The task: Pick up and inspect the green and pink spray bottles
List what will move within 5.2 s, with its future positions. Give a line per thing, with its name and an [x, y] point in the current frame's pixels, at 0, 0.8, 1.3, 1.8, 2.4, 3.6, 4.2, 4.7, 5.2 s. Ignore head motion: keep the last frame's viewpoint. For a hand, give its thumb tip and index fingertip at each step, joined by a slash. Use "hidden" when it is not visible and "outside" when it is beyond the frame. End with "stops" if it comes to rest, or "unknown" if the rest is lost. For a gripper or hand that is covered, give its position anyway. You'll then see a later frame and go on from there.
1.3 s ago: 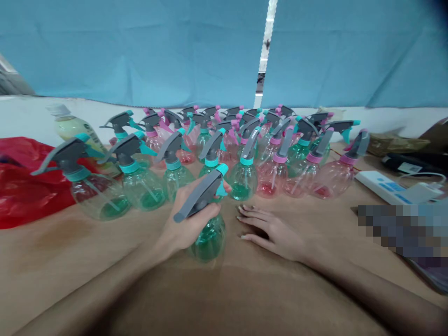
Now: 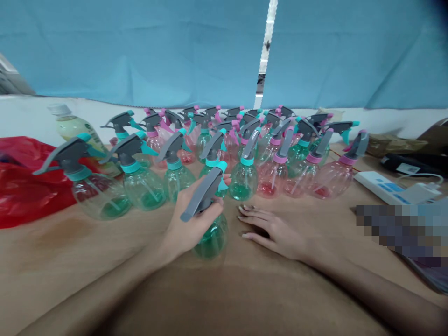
left hand: [221, 199]/[229, 179] [221, 200]/[228, 180] [220, 202]/[228, 183] [218, 202]/[226, 196] [218, 200]/[229, 188] [220, 199]/[229, 188] [220, 199]/[229, 188] [220, 200]/[230, 185] [217, 204]/[228, 195]

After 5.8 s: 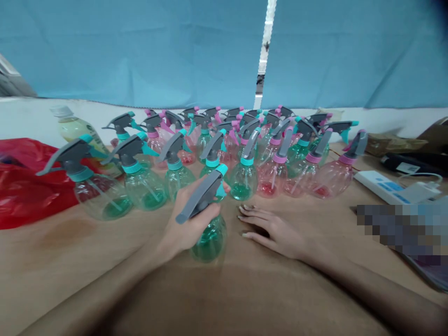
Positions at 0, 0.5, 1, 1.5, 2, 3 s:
left hand: [217, 203]/[229, 191] [220, 200]/[229, 180] [220, 199]/[227, 180] [220, 200]/[228, 180] [217, 204]/[227, 195] [219, 198]/[226, 182]

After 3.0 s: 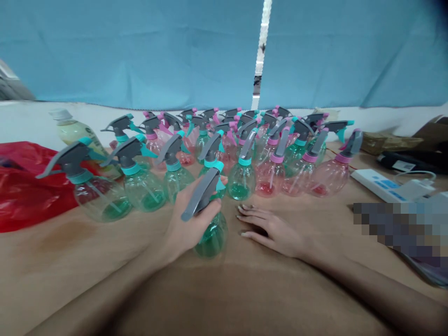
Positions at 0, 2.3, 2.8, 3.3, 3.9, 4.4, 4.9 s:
green spray bottle with grey trigger head: [209, 217] [208, 219] [206, 218] [205, 218] [107, 252] outside [42, 209]
left hand: [217, 198]/[224, 182] [219, 200]/[227, 196] unknown
right hand: [246, 237]/[236, 219] [246, 237]/[236, 219] [246, 237]/[237, 220] [246, 235]/[236, 218] [189, 240]/[193, 221] [81, 218]/[108, 184] [69, 212]/[112, 185]

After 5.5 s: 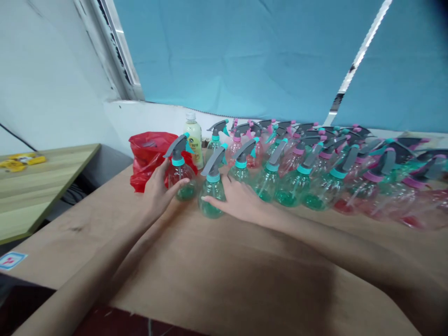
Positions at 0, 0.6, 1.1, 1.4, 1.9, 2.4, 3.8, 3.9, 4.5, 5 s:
green spray bottle with grey trigger head: [213, 188] [237, 218] [316, 232] [334, 224] [327, 213] [325, 213] [319, 207] stops
left hand: [187, 180]/[173, 159] [253, 228]/[241, 192] [340, 210]/[343, 194] [343, 208]/[362, 188] [333, 198]/[344, 188] [326, 197]/[342, 185] [323, 193]/[335, 175] stops
right hand: [205, 197]/[219, 178] [233, 234]/[235, 201] [305, 255]/[299, 205] [343, 265]/[320, 215] [328, 250]/[309, 215] [329, 252]/[309, 214] [326, 242]/[309, 215] stops

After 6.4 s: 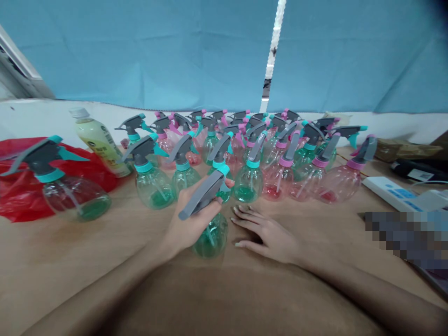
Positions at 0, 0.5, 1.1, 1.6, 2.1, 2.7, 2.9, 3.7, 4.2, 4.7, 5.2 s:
left hand: [218, 199]/[230, 186] [219, 201]/[232, 186] [218, 202]/[232, 182] [218, 201]/[233, 186] [218, 201]/[226, 199] [218, 200]/[229, 183] [218, 199]/[229, 182] [220, 198]/[230, 181] [223, 202]/[231, 184] [227, 203]/[231, 183] [225, 205]/[231, 185]

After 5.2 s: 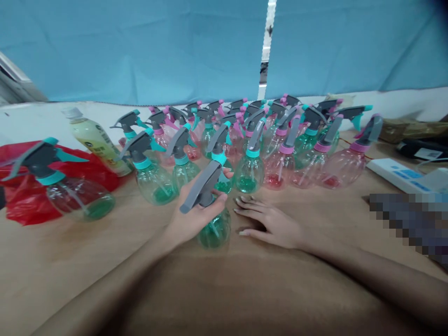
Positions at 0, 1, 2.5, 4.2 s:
left hand: [226, 196]/[230, 176] [217, 197]/[226, 189] [220, 192]/[225, 169] [222, 192]/[229, 181]

